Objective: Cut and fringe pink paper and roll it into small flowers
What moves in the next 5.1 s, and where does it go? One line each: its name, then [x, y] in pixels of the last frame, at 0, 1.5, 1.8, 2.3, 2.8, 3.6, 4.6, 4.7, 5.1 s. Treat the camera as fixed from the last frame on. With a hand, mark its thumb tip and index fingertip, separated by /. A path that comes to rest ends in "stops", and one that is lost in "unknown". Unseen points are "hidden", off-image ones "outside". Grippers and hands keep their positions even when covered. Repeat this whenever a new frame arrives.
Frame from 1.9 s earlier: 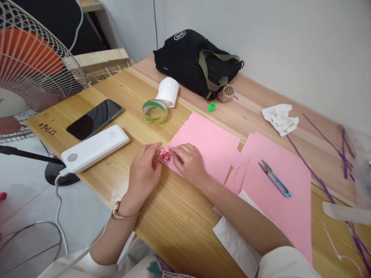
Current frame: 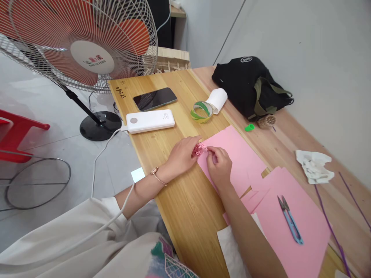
right hand: [211, 153]/[205, 150] [204, 154]/[201, 151] [203, 155]/[201, 151] [203, 155]/[201, 149] [202, 155]/[199, 150] [204, 153]/[200, 151] stops

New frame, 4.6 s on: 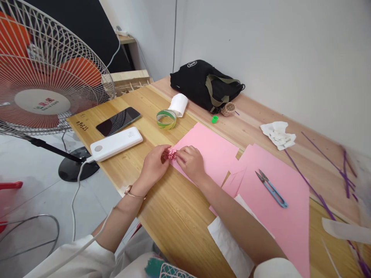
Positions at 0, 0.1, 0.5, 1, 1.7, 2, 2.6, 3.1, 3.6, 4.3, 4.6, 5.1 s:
flat white tissue sheet: [232, 242] [232, 242] [232, 242] [232, 242] [232, 242] [232, 242] [232, 242] [232, 242] outside [243, 218] [239, 215] [239, 215]
left hand: [168, 158]/[172, 148] [168, 158]/[172, 148] [169, 159]/[172, 149] [168, 159]/[171, 148] [168, 158]/[171, 148] [169, 159]/[172, 147] [174, 162]/[170, 144] [212, 195]/[211, 178] outside [233, 194]/[231, 187] [223, 172]/[222, 169] [225, 174]/[223, 173]
right hand: [175, 155]/[173, 156] [176, 155]/[173, 155] [177, 155]/[173, 153] [176, 154]/[174, 155] [176, 155]/[173, 155] [179, 155]/[173, 154] [210, 144]/[204, 133] [339, 187]/[343, 186] unknown

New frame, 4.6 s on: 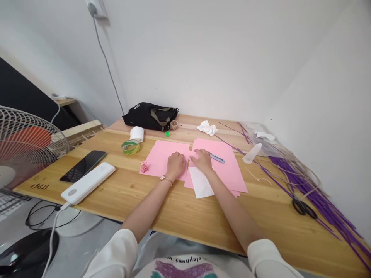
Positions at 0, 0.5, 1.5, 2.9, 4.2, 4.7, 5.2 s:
left hand: [184, 159]/[183, 159] [185, 159]/[185, 161] [142, 170]/[143, 169] [144, 169]/[143, 166] stops
right hand: [192, 156]/[194, 152] [190, 159]/[192, 155] [190, 159]/[192, 155] [144, 167]/[145, 167] stops

